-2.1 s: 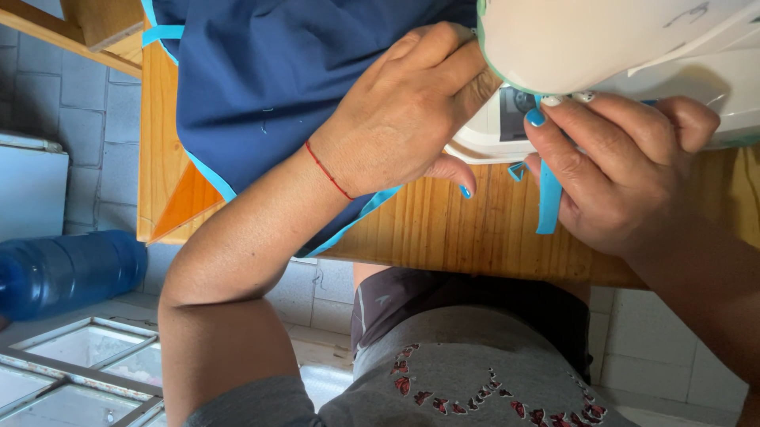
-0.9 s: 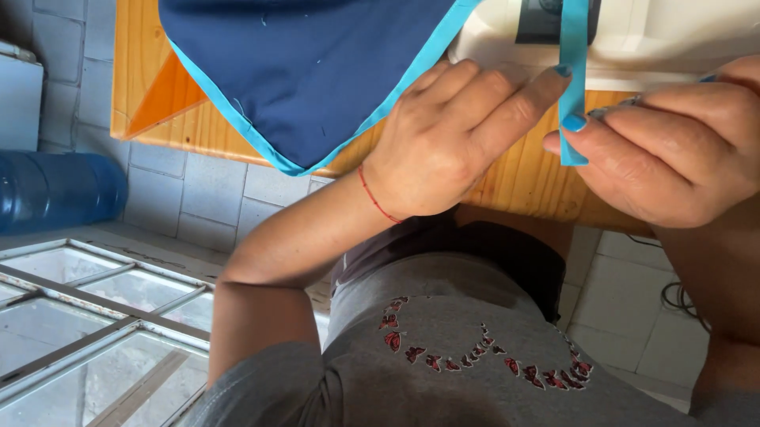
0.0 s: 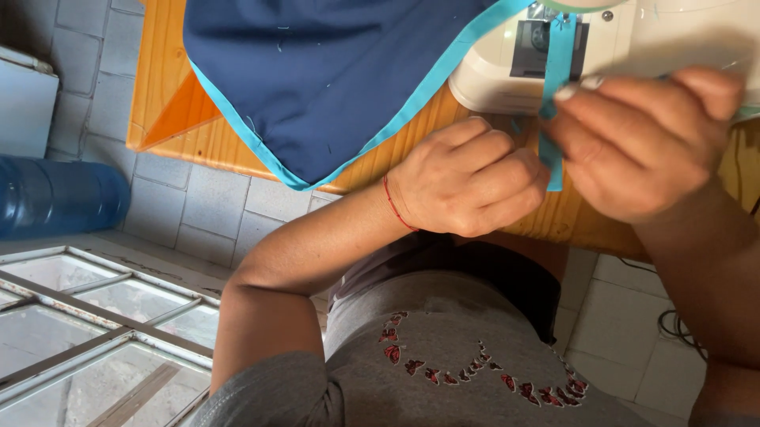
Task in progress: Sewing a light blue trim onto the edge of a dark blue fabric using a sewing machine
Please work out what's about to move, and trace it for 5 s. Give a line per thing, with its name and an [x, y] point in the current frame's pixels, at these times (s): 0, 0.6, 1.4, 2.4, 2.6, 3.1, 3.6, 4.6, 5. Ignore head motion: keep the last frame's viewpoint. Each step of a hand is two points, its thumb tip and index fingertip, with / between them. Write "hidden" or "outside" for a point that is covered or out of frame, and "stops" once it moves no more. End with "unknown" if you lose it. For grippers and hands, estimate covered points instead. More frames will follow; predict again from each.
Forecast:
dark blue fabric: [323, 77] outside outside outside outside outside outside outside outside
light blue trim strip: [555, 89] [558, 82] [557, 78] [562, 73] [562, 73] [561, 73] stops
left hand: [539, 170]/[529, 180] [483, 161]/[549, 36] [442, 152]/[555, 38] [437, 145]/[558, 37] [435, 143]/[555, 43] [432, 139]/[554, 38] [438, 165]/[557, 49] stops
right hand: [567, 115]/[554, 114] [532, 150]/[539, 141] [535, 150]/[545, 144] [537, 141]/[550, 141] [536, 143]/[549, 140] [536, 143]/[546, 139] stops

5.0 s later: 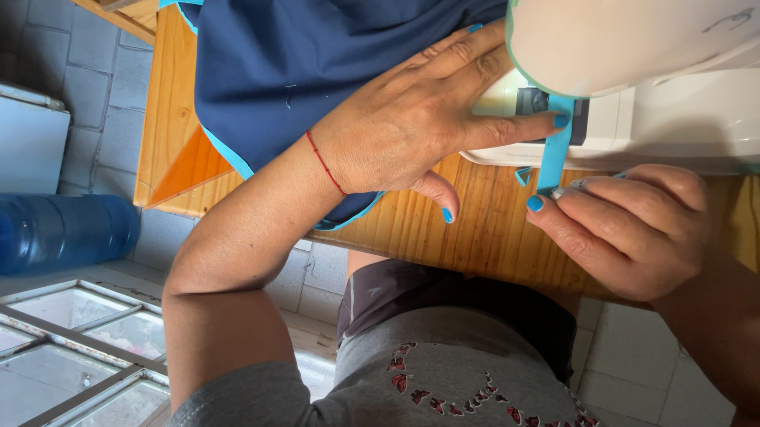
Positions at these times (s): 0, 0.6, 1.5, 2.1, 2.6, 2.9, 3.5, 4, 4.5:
left hand: [441, 228]/[552, 125] [441, 222]/[555, 116] [449, 229]/[552, 119] [451, 234]/[552, 123] [452, 234]/[551, 124] [452, 234]/[549, 119] [459, 233]/[545, 123] [454, 233]/[546, 125] [453, 229]/[547, 124]
right hand: [538, 204]/[547, 212] [537, 199]/[546, 205] [539, 191]/[548, 201] [541, 182]/[550, 193] [537, 186]/[550, 194] [530, 194]/[551, 191] [534, 210]/[563, 188] [540, 209]/[573, 185] [552, 163]/[555, 165]

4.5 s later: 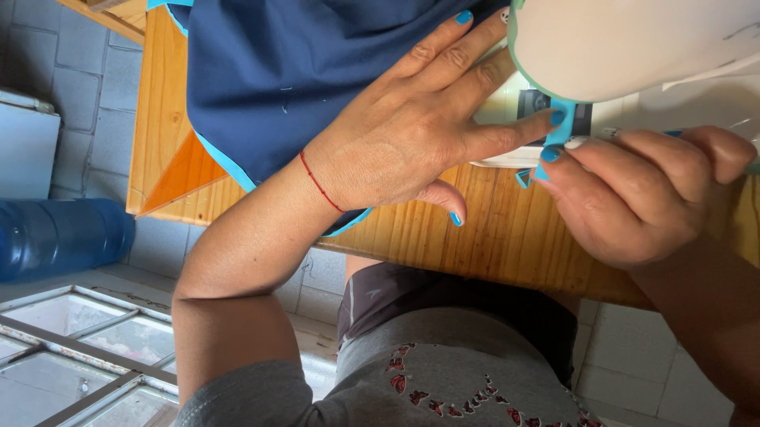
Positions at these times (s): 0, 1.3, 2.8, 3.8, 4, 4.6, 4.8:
light blue trim strip: [558, 134] [559, 109] [561, 109] [558, 103] [557, 101] [551, 101] [548, 99]
left hand: [454, 233]/[551, 126] [464, 238]/[512, 118] [461, 231]/[546, 119] [470, 240]/[531, 113] [474, 242]/[531, 112] [470, 237]/[531, 111] [471, 237]/[531, 109]
right hand: [556, 166]/[558, 167] [521, 185]/[552, 149] [521, 208]/[547, 153] [523, 220]/[545, 141] [524, 221]/[546, 138] [522, 218]/[550, 135] [518, 220]/[550, 129]

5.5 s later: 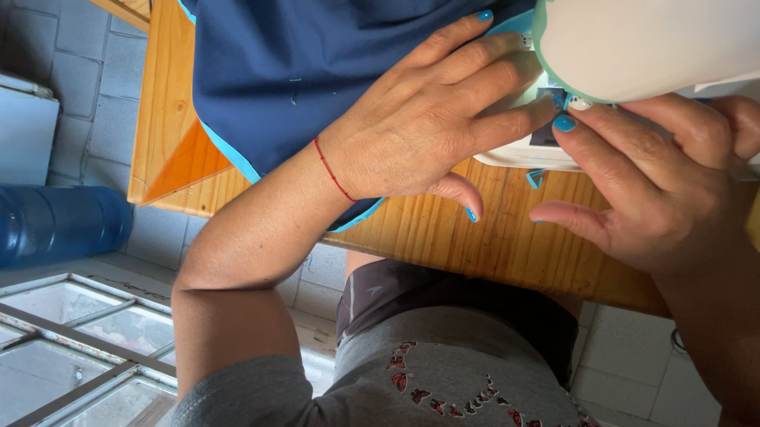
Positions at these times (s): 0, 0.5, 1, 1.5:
left hand: [480, 237]/[548, 107] [481, 236]/[546, 105] [477, 235]/[540, 67] [487, 189]/[540, 42]
right hand: [528, 226]/[567, 131] [524, 225]/[567, 132] [529, 237]/[563, 164] [546, 246]/[577, 180]

